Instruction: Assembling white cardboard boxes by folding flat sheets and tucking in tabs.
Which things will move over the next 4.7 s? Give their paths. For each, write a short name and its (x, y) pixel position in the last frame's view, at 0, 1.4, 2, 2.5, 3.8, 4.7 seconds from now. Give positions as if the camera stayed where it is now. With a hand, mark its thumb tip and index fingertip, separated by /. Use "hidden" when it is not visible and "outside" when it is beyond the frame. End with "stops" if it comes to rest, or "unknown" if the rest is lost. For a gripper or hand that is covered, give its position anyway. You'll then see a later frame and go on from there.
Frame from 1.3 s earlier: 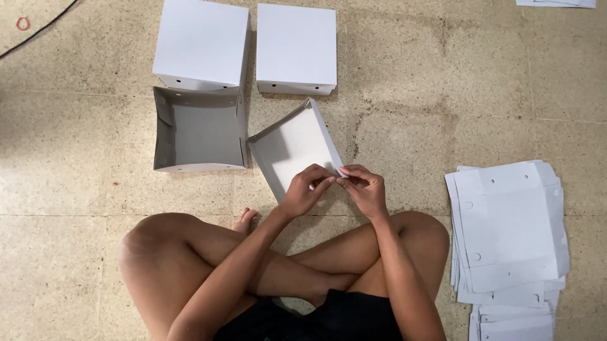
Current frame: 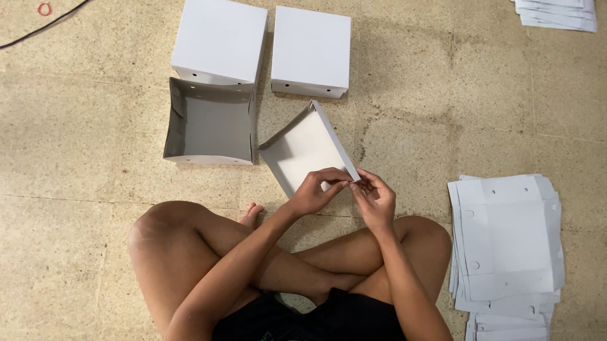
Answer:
right hand: (349, 188)/(358, 170) (351, 190)/(359, 181) (353, 189)/(356, 184) (354, 190)/(356, 184) (357, 191)/(355, 186) (354, 193)/(354, 190)

